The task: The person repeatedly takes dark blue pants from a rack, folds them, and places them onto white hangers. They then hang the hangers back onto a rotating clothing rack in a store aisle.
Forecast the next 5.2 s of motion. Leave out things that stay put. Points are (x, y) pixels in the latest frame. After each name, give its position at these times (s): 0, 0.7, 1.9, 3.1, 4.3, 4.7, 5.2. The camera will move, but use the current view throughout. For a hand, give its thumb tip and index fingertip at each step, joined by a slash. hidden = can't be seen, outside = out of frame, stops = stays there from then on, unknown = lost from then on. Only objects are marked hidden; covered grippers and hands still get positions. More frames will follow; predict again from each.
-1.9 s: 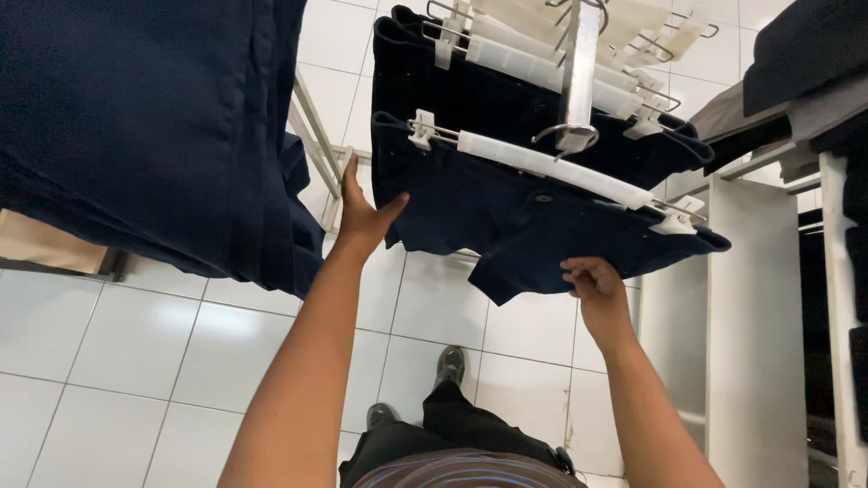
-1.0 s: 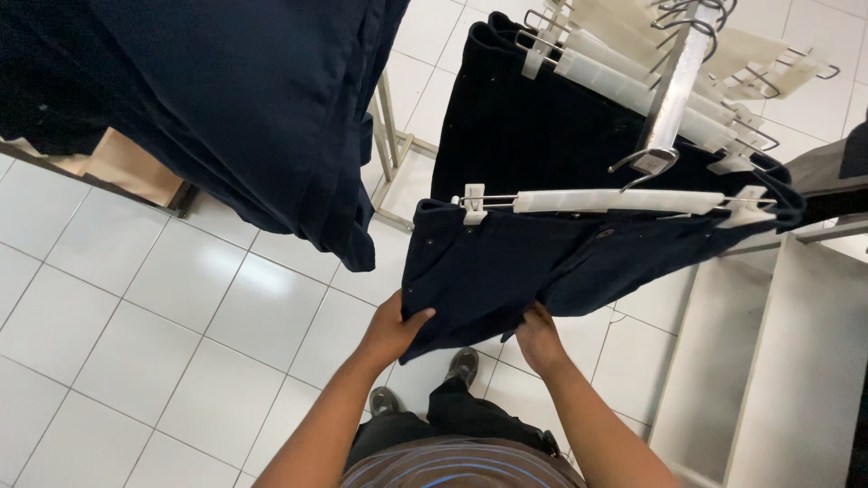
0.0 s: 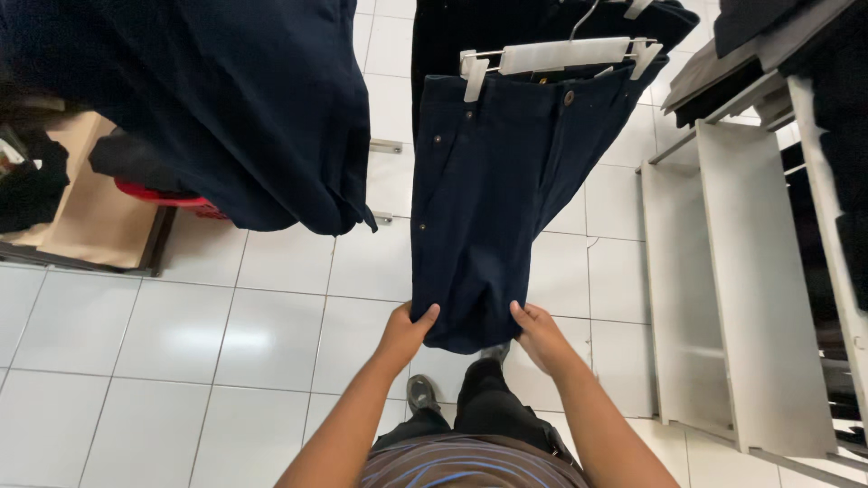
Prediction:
dark blue pants: (502, 183) (505, 196) (542, 289) (525, 407) (495, 382) (489, 378) (506, 271)
left hand: (438, 303)/(436, 308) (468, 355)/(459, 343) (507, 467)/(515, 461) outside outside outside (468, 485)/(473, 461)
right hand: (511, 297)/(498, 300) (527, 353)/(517, 352) (607, 411)/(588, 425) outside outside outside (560, 485)/(558, 468)

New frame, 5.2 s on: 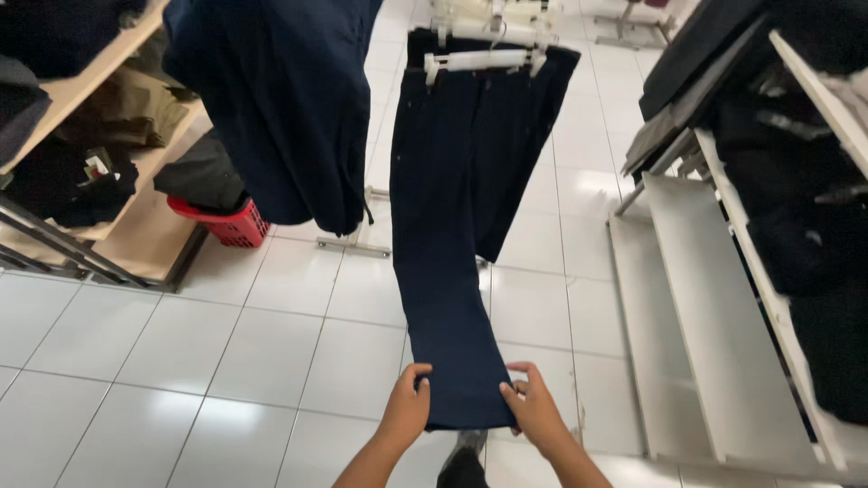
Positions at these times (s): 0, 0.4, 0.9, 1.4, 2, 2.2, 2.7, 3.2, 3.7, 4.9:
dark blue pants: (454, 197) (463, 171) (459, 148) (493, 105) (505, 103) (505, 106) (478, 134) (490, 149) (491, 157) (484, 134)
white clip hanger: (486, 60) (486, 60) (486, 60) (484, 56) (486, 63) (487, 62) (491, 81) (496, 96) (497, 99) (497, 59)
left hand: (425, 379)/(432, 369) (440, 328)/(436, 313) (412, 263)/(416, 255) (429, 103)/(426, 93) (426, 92)/(426, 92) (426, 92)/(425, 91) (418, 83)/(415, 80) (428, 93)/(420, 82) (429, 97)/(425, 93) (432, 52)/(432, 50)
right hand: (503, 385)/(503, 376) (513, 316)/(508, 320) (511, 240)/(502, 245) (446, 99)/(440, 78) (427, 98)/(430, 85) (426, 92)/(427, 79) (543, 99)/(559, 76) (570, 122)/(573, 116) (564, 111)/(569, 108) (559, 72)/(565, 62)

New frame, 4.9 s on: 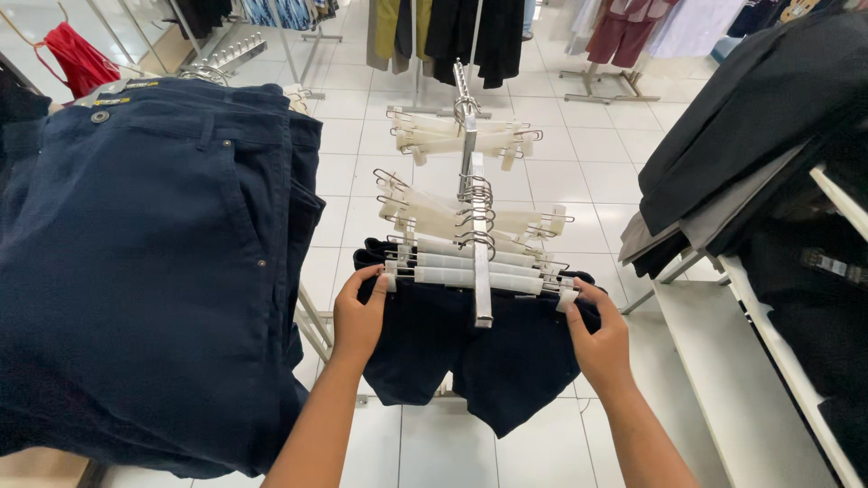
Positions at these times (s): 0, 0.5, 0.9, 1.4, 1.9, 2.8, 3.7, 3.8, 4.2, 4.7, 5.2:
white clip hanger: hidden hidden hidden hidden hidden hidden (447, 209) (456, 212) (485, 218) (560, 221) (631, 317)
left hand: (383, 279)/(382, 269) (426, 290)/(431, 263) (428, 297)/(436, 263) (428, 302)/(435, 264) (429, 296)/(438, 273) (492, 241)/(465, 194) (484, 238)/(471, 192) (484, 237)/(471, 193) (482, 238)/(472, 192) (483, 239)/(470, 190) (448, 255)/(420, 225)
right hand: (572, 303)/(577, 283) (491, 244)/(482, 242) (493, 237)/(483, 240) (487, 232)/(485, 219) (544, 274)/(529, 262) (526, 199)/(512, 199) (510, 209)/(496, 210) (518, 211)/(503, 214) (558, 218)/(542, 222) (628, 231)/(611, 232) (715, 374)/(688, 361)

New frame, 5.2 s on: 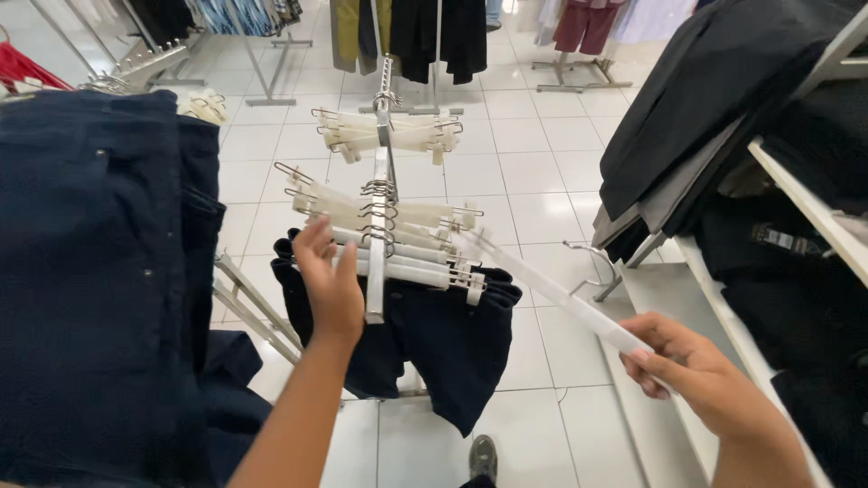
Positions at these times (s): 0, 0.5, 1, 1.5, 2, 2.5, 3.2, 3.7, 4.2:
white clip hanger: (570, 304) (404, 428) (373, 389) (381, 378) (383, 365) (373, 355) stops
dark blue pants: (81, 278) (81, 278) (81, 278) (81, 278) (81, 278) (81, 278) (68, 315) (144, 283) (91, 282)
left hand: (357, 254)/(329, 226) (314, 405)/(323, 397) (293, 379)/(303, 357) (304, 368)/(311, 346) (306, 375)/(299, 352) outside outside outside outside
right hand: (631, 354)/(609, 343) (518, 415)/(514, 412) (493, 355)/(489, 342) (495, 348)/(489, 335) (487, 340)/(491, 321) (468, 394)/(471, 379) (166, 275)/(185, 225) (165, 230)/(217, 188) (132, 217)/(150, 184)

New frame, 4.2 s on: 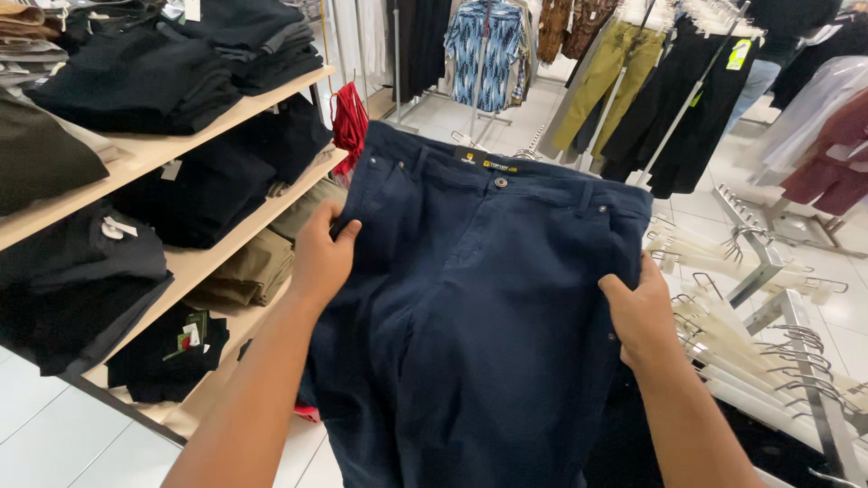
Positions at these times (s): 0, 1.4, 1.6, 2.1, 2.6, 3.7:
dark blue pants: (481, 305) outside outside outside outside outside
left hand: (357, 223)/(343, 221) outside outside outside outside outside
right hand: (600, 283)/(609, 257) outside outside outside outside outside

